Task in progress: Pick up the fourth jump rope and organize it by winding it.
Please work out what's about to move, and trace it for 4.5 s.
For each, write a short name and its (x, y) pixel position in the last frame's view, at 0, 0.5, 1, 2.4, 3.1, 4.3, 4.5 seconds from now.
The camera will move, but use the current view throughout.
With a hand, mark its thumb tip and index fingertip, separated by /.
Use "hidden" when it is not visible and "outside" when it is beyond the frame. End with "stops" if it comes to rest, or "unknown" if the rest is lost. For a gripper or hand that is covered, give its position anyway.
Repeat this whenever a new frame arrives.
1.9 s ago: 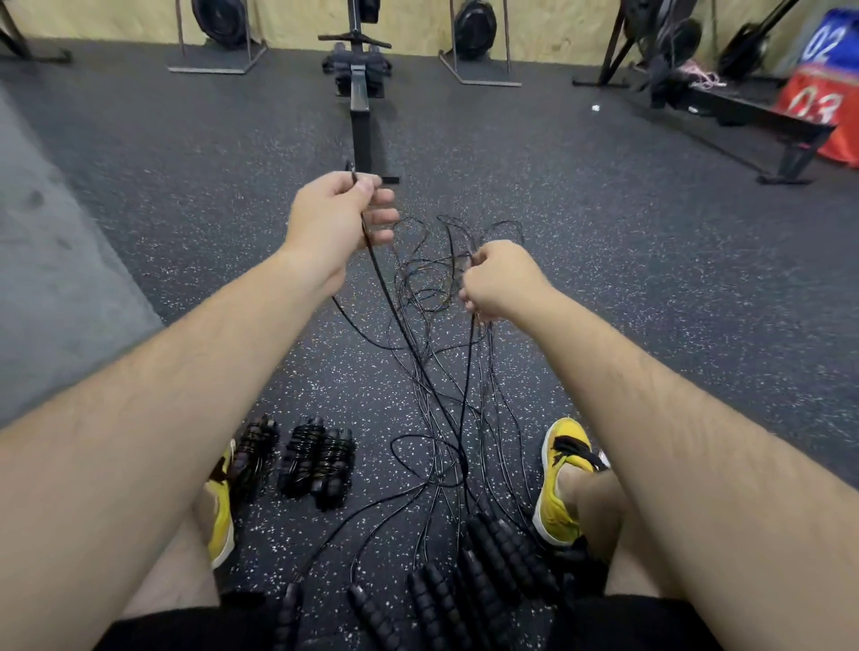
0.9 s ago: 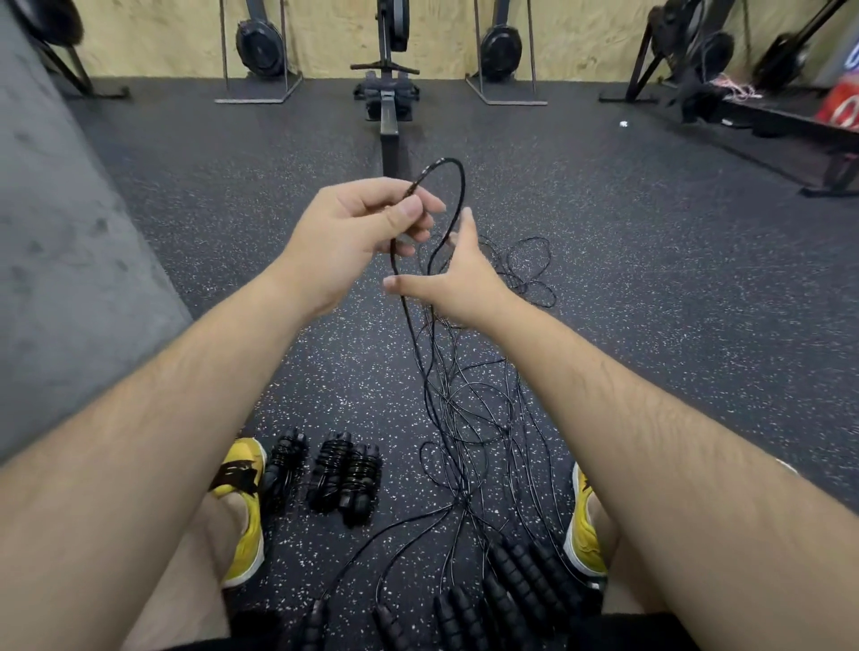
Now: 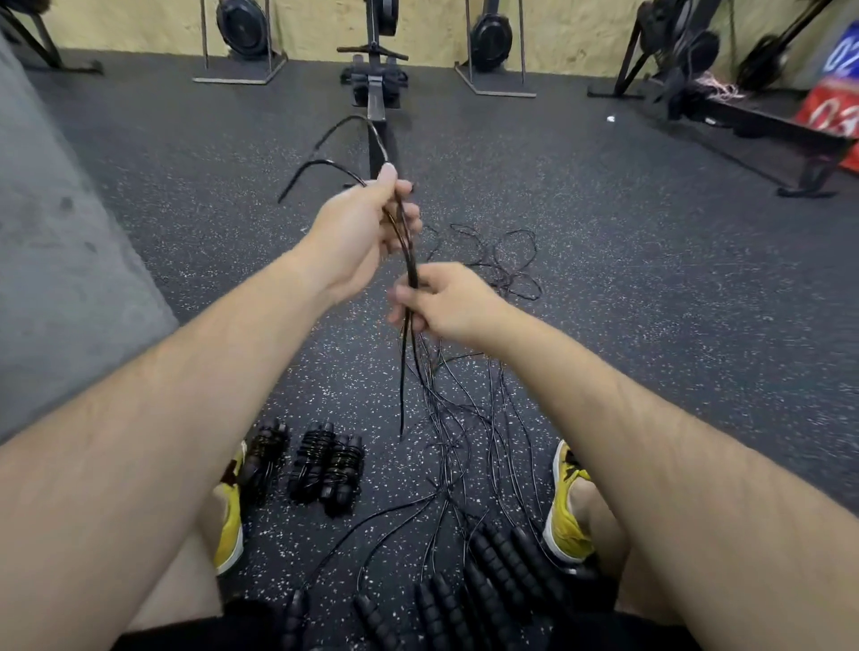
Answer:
black jump rope with foam handles: (411, 302) (413, 311) (400, 341) (381, 359) (404, 386) (411, 352) (400, 334)
left hand: (391, 173)/(411, 198) (412, 219)/(429, 237) (384, 214)/(398, 234) (360, 120)/(379, 136) (344, 208)/(303, 200) (405, 204)/(418, 215) (411, 201)/(423, 234)
right hand: (401, 292)/(396, 305) (425, 310)/(409, 284) (394, 310)/(380, 315) (376, 335)/(373, 346) (419, 232)/(414, 251) (391, 327)/(402, 305) (392, 289)/(401, 274)

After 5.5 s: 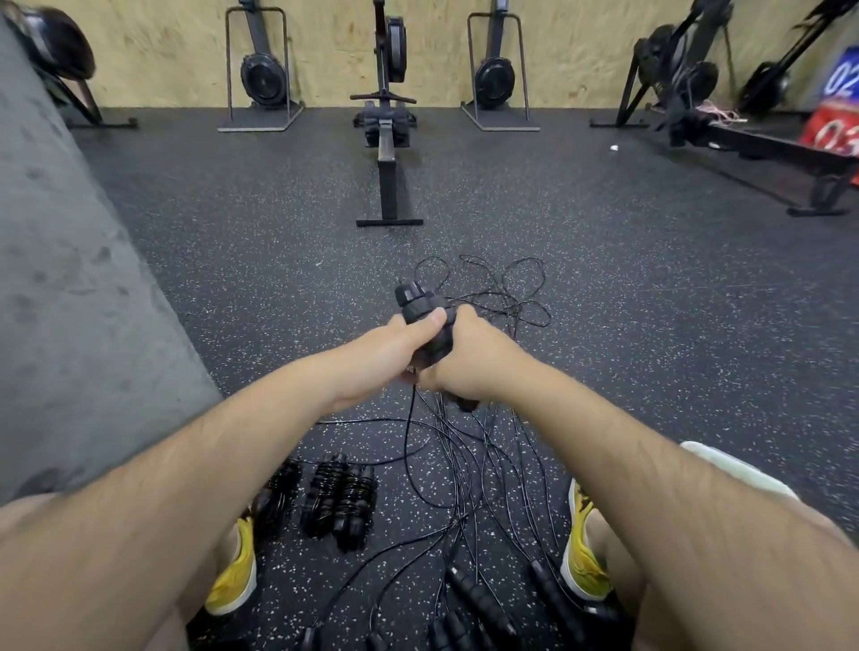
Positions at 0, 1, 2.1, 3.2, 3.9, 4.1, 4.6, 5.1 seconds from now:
black jump rope with foam handles: (432, 336) (416, 260) (389, 324) (380, 315) (376, 294) (404, 344) (403, 284) (429, 371)
left hand: (447, 315)/(449, 331) (413, 306)/(404, 233) (390, 352)/(387, 294) (370, 345)/(369, 294) (370, 326)/(360, 272) (390, 373)/(397, 318) (378, 319)/(390, 268) (390, 390)/(422, 344)
right hand: (413, 374)/(447, 335) (286, 374)/(289, 381) (444, 298)/(426, 297) (425, 293)/(431, 294) (418, 346)/(433, 357) (439, 307)/(441, 307) (407, 349)/(427, 365) (451, 295)/(450, 306)

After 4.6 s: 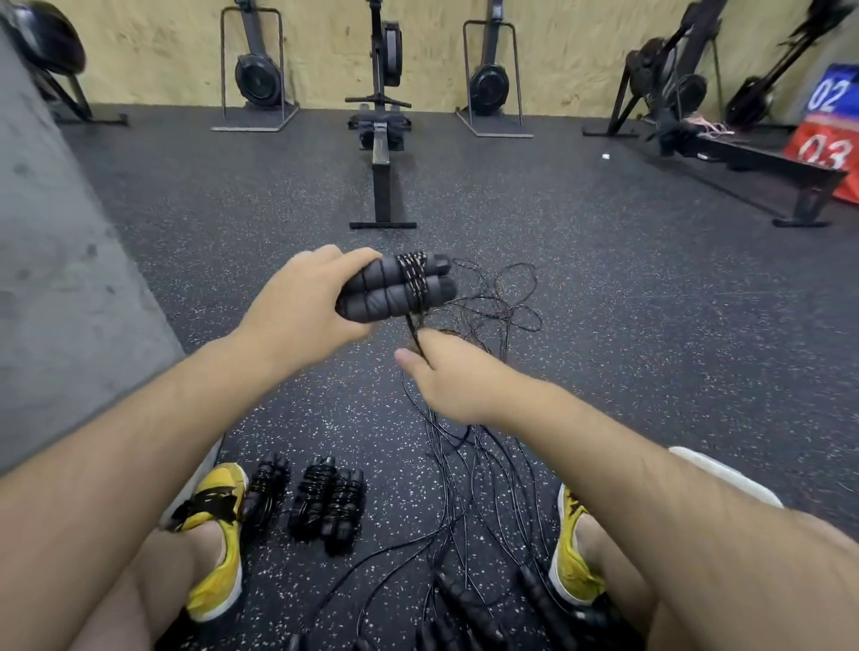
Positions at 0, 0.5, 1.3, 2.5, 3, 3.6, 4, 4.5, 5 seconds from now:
black jump rope with foam handles: (396, 287) (421, 374) (411, 373) (446, 351) (385, 354) (397, 271) (372, 279) (367, 280) (362, 277)
left hand: (370, 322)/(383, 270) (381, 393)/(414, 347) (364, 374)/(402, 343) (396, 377)/(415, 329) (356, 368)/(372, 340) (400, 317)/(369, 277) (378, 303)/(373, 289) (378, 301)/(377, 277) (355, 280)/(354, 226)
right hand: (399, 352)/(419, 368) (443, 299)/(443, 309) (433, 299)/(431, 304) (451, 333)/(456, 358) (392, 362)/(411, 363) (402, 326)/(402, 340) (385, 331)/(381, 293) (383, 326)/(392, 243) (436, 309)/(411, 233)

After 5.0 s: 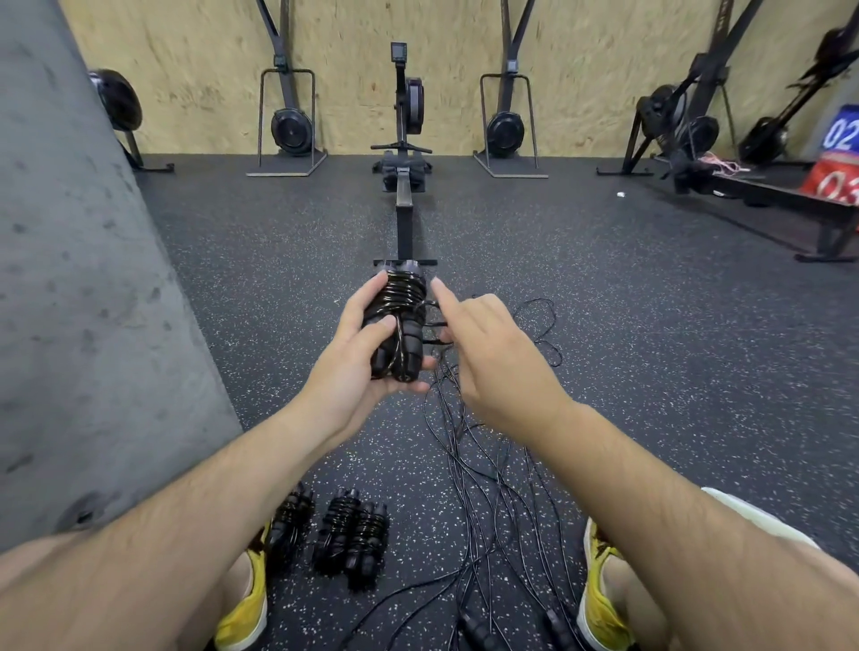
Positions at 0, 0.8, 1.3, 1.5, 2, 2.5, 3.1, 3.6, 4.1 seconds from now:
black jump rope with foam handles: (401, 319) (411, 331) (414, 332) (415, 333) (421, 330) (421, 333) (385, 347) (340, 382) (331, 481)
left hand: (395, 323)/(395, 275) (409, 330)/(387, 291) (411, 329)/(388, 293) (410, 330)/(391, 294) (415, 327)/(398, 298) (413, 331)/(416, 326) (401, 358)/(376, 321) (355, 407)/(328, 356) (335, 503)/(324, 476)
right hand: (467, 348)/(445, 282) (453, 355)/(444, 343) (436, 359)/(442, 364) (434, 364)/(435, 364) (427, 348)/(421, 353) (432, 353)/(424, 350) (400, 343)/(406, 331) (346, 375)/(361, 372) (341, 484)/(349, 481)

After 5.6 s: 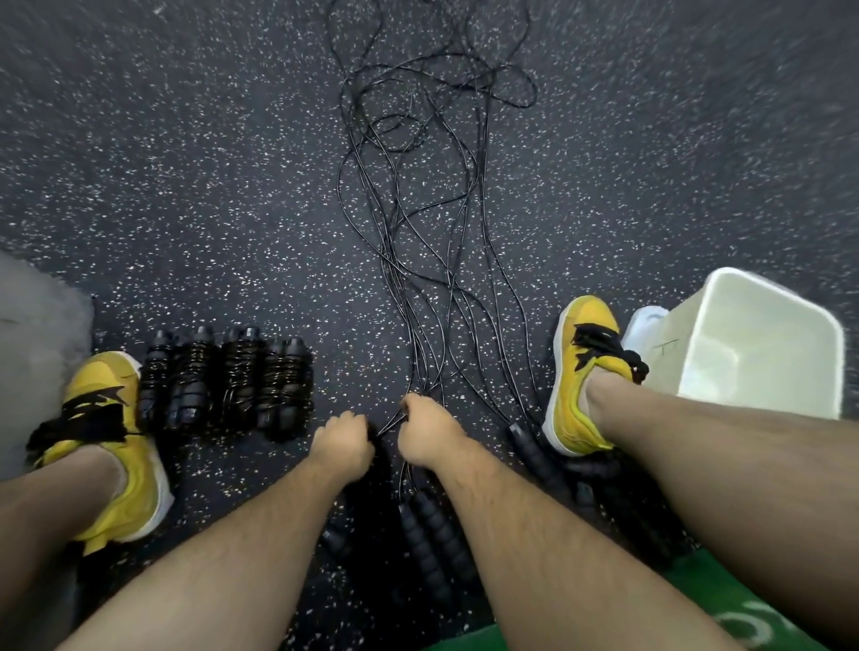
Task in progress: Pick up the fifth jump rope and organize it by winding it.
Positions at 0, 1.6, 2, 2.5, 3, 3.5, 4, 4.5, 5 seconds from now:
black jump rope with foam handles: (385, 450) outside hidden hidden hidden hidden hidden hidden hidden
left hand: (367, 439)/(359, 429) (357, 375)/(389, 386) (303, 270)/(311, 297) (259, 151)/(247, 216) (244, 151)/(233, 220) outside/(121, 11) outside/(228, 64) unknown
right hand: (406, 426)/(403, 409) (378, 322)/(393, 343) (223, 96)/(276, 135) outside/(230, 32) outside (6, 181)/(20, 115) unknown

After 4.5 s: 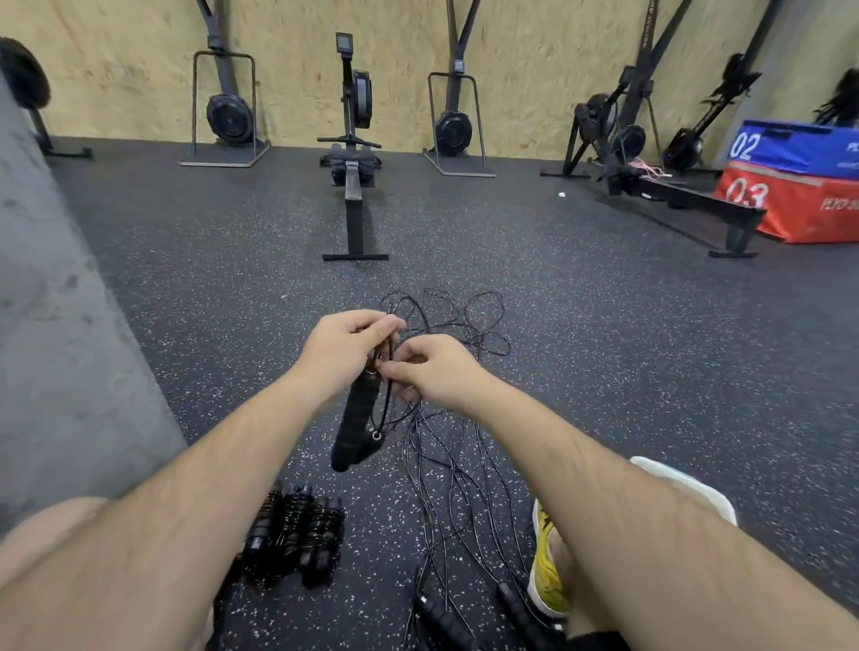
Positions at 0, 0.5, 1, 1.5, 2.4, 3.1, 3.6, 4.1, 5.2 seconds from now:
black jump rope with foam handles: (358, 423) (403, 438) (409, 433) (443, 418) (389, 471) (444, 504) (303, 623) (356, 606) (402, 513)
left hand: (397, 320)/(403, 326) (404, 367)/(414, 371) (379, 314)/(389, 331) (403, 417)/(409, 337) (411, 398)/(418, 402) (373, 330)/(387, 336) (376, 371)/(397, 377) (390, 361)/(389, 379) (371, 380)/(387, 389)
right hand: (386, 367)/(393, 374) (418, 308)/(416, 321) (365, 405)/(392, 373) (403, 408)/(411, 370) (397, 339)/(404, 379) (389, 430)/(380, 441) (379, 380)/(360, 388) (371, 329)/(361, 346) (379, 336)/(378, 347)

